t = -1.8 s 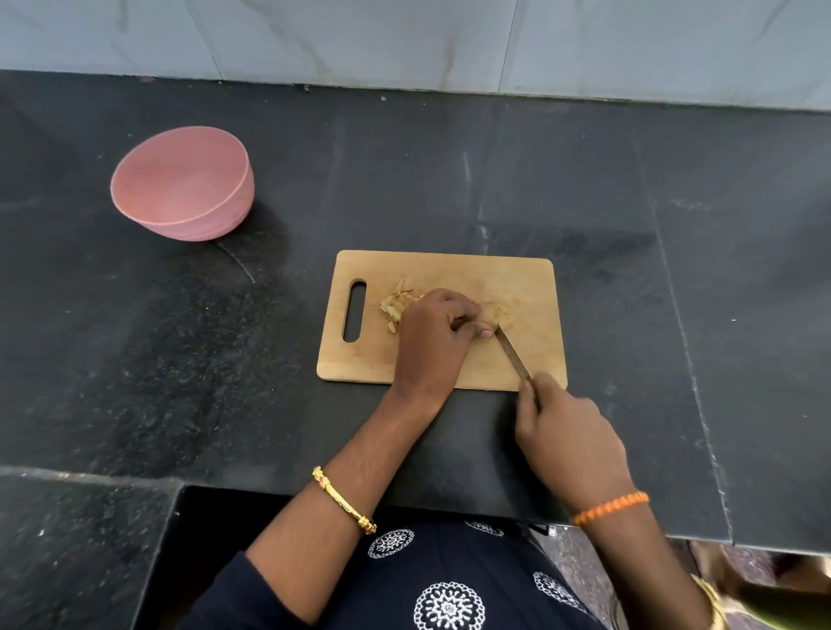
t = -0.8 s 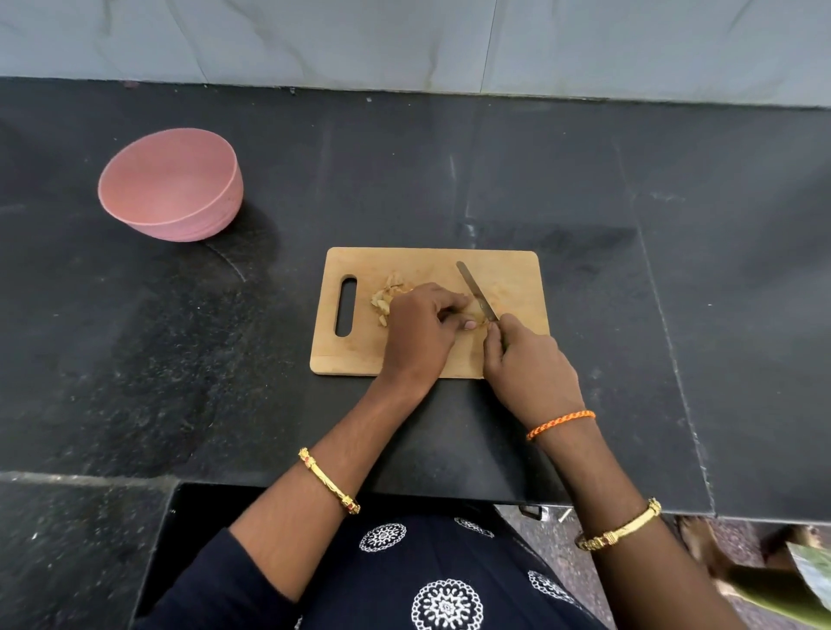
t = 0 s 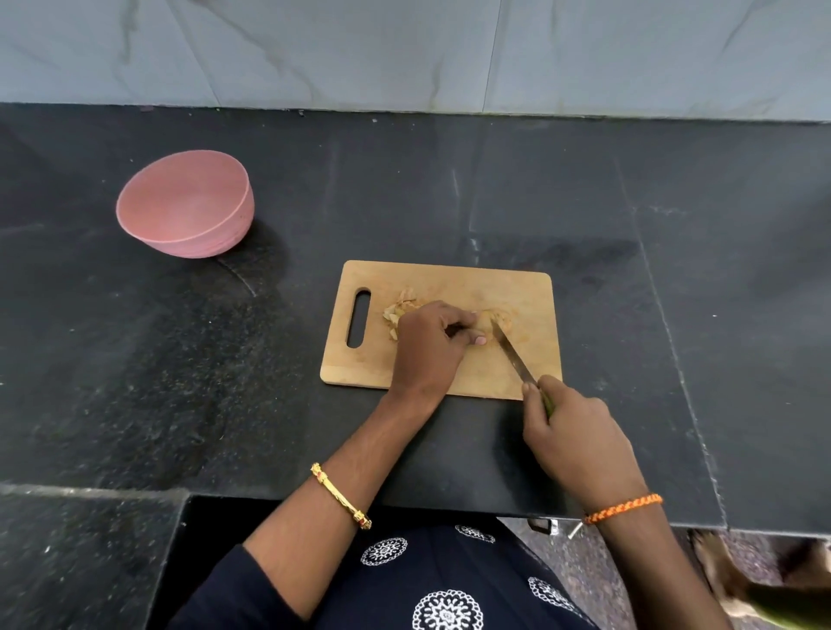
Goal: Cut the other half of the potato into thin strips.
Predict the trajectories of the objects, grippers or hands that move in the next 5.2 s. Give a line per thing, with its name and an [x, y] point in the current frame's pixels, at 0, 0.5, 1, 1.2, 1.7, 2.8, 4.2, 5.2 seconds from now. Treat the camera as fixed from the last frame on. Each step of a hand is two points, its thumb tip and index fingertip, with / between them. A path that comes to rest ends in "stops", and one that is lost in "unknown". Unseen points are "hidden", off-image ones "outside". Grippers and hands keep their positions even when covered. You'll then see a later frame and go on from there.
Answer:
green-handled knife: [522, 369] [490, 322] [495, 346] [514, 387] [491, 325] [511, 311] [502, 336] [496, 329]
left hand: [480, 331]/[473, 312] [477, 330]/[474, 316] [471, 327]/[474, 315] [475, 328]/[476, 317] [474, 331]/[470, 320] [475, 330]/[477, 322] [478, 335]/[483, 327] [473, 331]/[474, 322]
right hand: [524, 381]/[535, 412] [493, 335]/[499, 357] [499, 359]/[507, 376] [519, 405]/[529, 426] [496, 339]/[503, 361] [513, 336]/[519, 359] [509, 347]/[518, 371] [506, 343]/[518, 367]

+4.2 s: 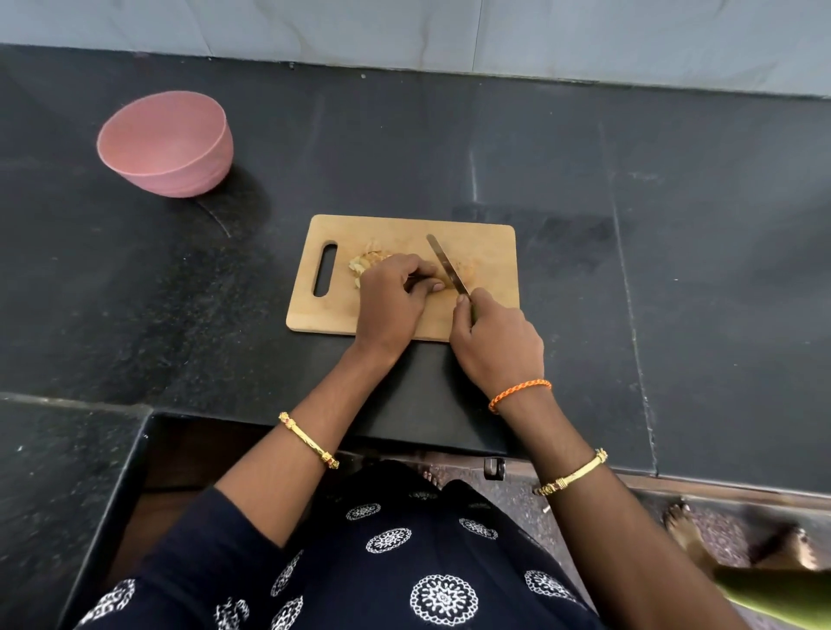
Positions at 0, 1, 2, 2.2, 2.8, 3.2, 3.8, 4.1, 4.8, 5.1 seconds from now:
green-handled knife: [457, 282] [453, 276] [470, 321] [470, 300] [454, 283] [466, 310] [469, 275] [474, 261] [472, 256] [478, 252]
wooden cutting board: [406, 278] [406, 278] [406, 278] [406, 278] [406, 278] [422, 293] [416, 266] [415, 250] stops
potato half: [449, 275] [448, 275] [457, 282] [455, 283] [456, 283] [466, 296] [466, 270] [466, 258] stops
left hand: [436, 281]/[440, 273] [432, 278]/[434, 269] [434, 287]/[441, 280] [436, 285]/[441, 280] [432, 288]/[440, 278] [438, 291]/[445, 285] [443, 267]/[446, 265] [451, 258]/[451, 248] [456, 250]/[435, 221] [462, 255]/[439, 214]
right hand: [463, 292]/[472, 317] [461, 289]/[471, 313] [473, 334]/[484, 356] [475, 319]/[485, 346] [456, 296]/[464, 317] [469, 325]/[478, 344] [477, 292]/[488, 307] [482, 279]/[493, 298] [479, 271]/[488, 291] [481, 264]/[487, 286]

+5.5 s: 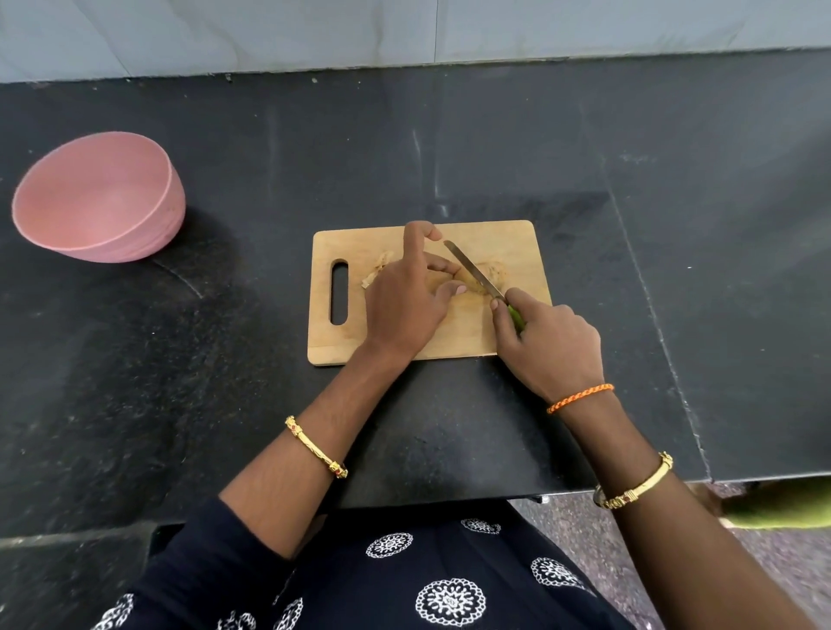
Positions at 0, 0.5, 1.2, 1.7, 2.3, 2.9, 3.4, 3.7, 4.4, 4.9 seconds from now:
green-handled knife: [483, 281] [482, 290] [491, 315] [509, 332] [557, 316] [524, 270] [502, 283] [592, 287] [513, 212] [516, 211]
wooden cutting board: [428, 291] [428, 291] [428, 291] [439, 315] [442, 320] [442, 320] [445, 326] [445, 327] [421, 302] [412, 296]
potato half: [476, 278] [478, 279] [486, 290] [493, 303] [498, 314] [495, 309] [491, 311] [488, 306] [460, 266] [454, 255]
left hand: [467, 281]/[437, 239] [462, 277]/[427, 249] [465, 282]/[463, 258] [474, 288]/[473, 271] [477, 298]/[477, 282] [473, 314]/[483, 292] [493, 324]/[502, 276] [495, 331]/[501, 270] [473, 286]/[468, 232] [458, 273]/[458, 225]
right hand: [495, 299]/[505, 317] [492, 303]/[506, 328] [496, 327]/[506, 349] [511, 340]/[515, 361] [510, 345]/[541, 355] [500, 315]/[515, 293] [489, 332]/[497, 277] [572, 283]/[573, 277] [523, 238]/[524, 239] [524, 242]/[530, 241]

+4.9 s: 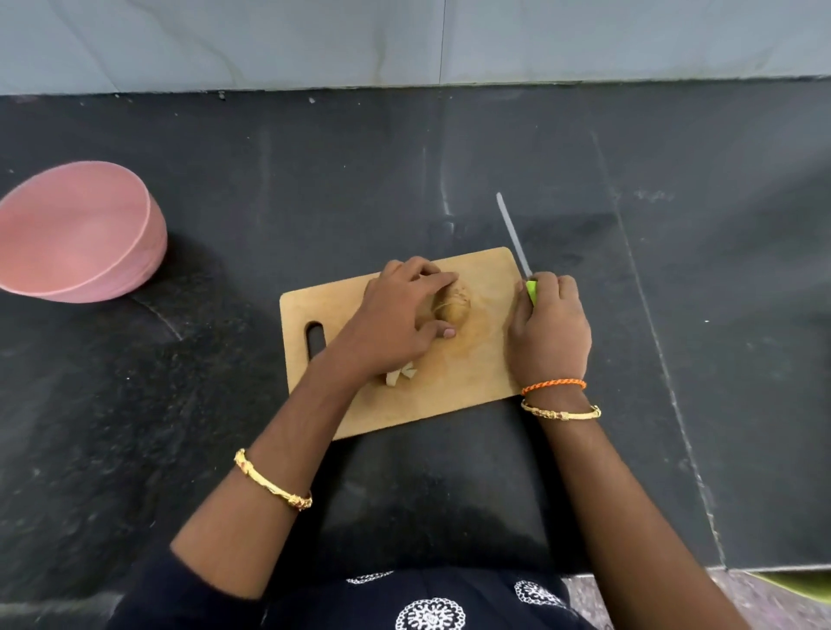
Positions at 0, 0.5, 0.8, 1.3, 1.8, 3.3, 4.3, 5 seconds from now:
green-handled knife: [521, 253] [547, 260] [480, 291] [474, 290] [473, 298] [495, 318] [467, 295] [475, 318]
potato half: [452, 303] [452, 307] [454, 309] [456, 308] [457, 309] [454, 304] [456, 303] [467, 311]
left hand: [456, 323]/[457, 268] [463, 324]/[454, 267] [466, 323]/[460, 267] [464, 319]/[455, 269] [463, 319]/[457, 272] [460, 347]/[454, 311] [455, 295]/[453, 280] [460, 296]/[461, 286]
right hand: [528, 288]/[534, 285] [523, 285]/[534, 282] [493, 304]/[486, 329] [478, 305]/[480, 330] [475, 318]/[483, 338] [495, 340]/[495, 370] [471, 314]/[478, 334] [478, 345]/[481, 354]

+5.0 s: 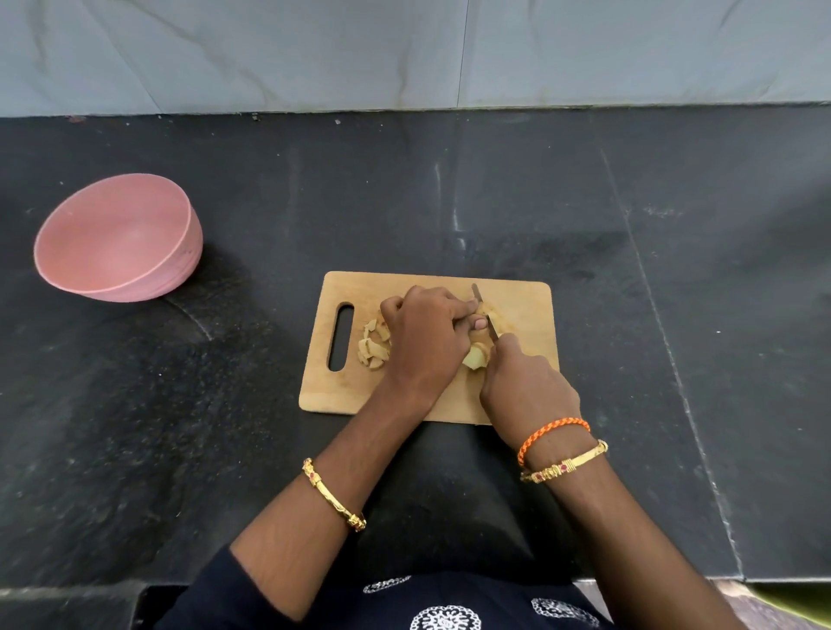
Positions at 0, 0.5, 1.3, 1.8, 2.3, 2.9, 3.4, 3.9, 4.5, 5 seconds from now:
green-handled knife: [491, 323] [522, 325] [484, 314] [499, 335] [490, 303] [509, 298] [500, 304] [499, 319] [488, 318] [507, 374]
left hand: [477, 303]/[477, 293] [480, 304]/[478, 293] [472, 318]/[475, 305] [485, 323]/[484, 310] [474, 297]/[469, 279] [479, 306]/[470, 280] [487, 316]/[476, 295] [488, 317]/[475, 306] [478, 316]/[474, 308] [473, 312]/[474, 306]
right hand: [493, 350]/[496, 358] [516, 351]/[523, 379] [486, 334]/[492, 350] [498, 360]/[506, 373] [499, 323]/[506, 337] [509, 322]/[514, 347] [504, 327]/[510, 351] [502, 338]/[506, 360] [489, 336]/[494, 350] [507, 398]/[512, 418]

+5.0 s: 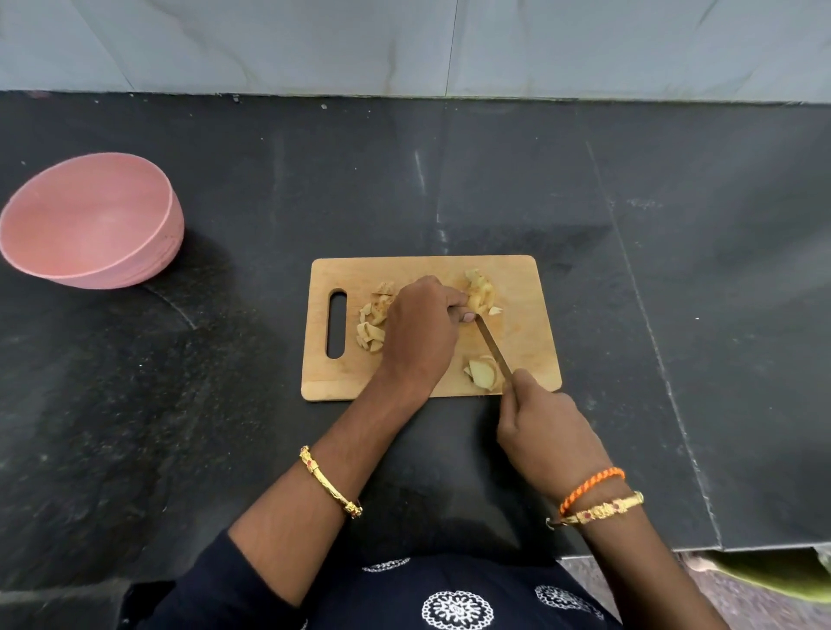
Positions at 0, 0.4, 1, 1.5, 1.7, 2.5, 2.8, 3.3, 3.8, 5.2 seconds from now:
green-handled knife: [500, 360] [486, 312] [498, 287] [489, 317] [489, 316] [482, 320] [491, 340] [516, 354] [489, 324] [517, 316]
left hand: [466, 299]/[466, 293] [470, 306]/[462, 296] [467, 306]/[461, 295] [467, 305]/[462, 295] [467, 304]/[461, 298] [460, 303]/[462, 304] [463, 307]/[464, 307] [466, 305]/[463, 304] [466, 303]/[466, 300] [468, 309]/[474, 261]
right hand: [501, 383]/[506, 403] [486, 330]/[487, 347] [492, 308]/[490, 330] [496, 336]/[500, 358] [494, 331]/[500, 353] [483, 336]/[489, 360] [492, 353]/[498, 374] [520, 374]/[521, 400] [493, 342]/[491, 359] [517, 331]/[514, 358]

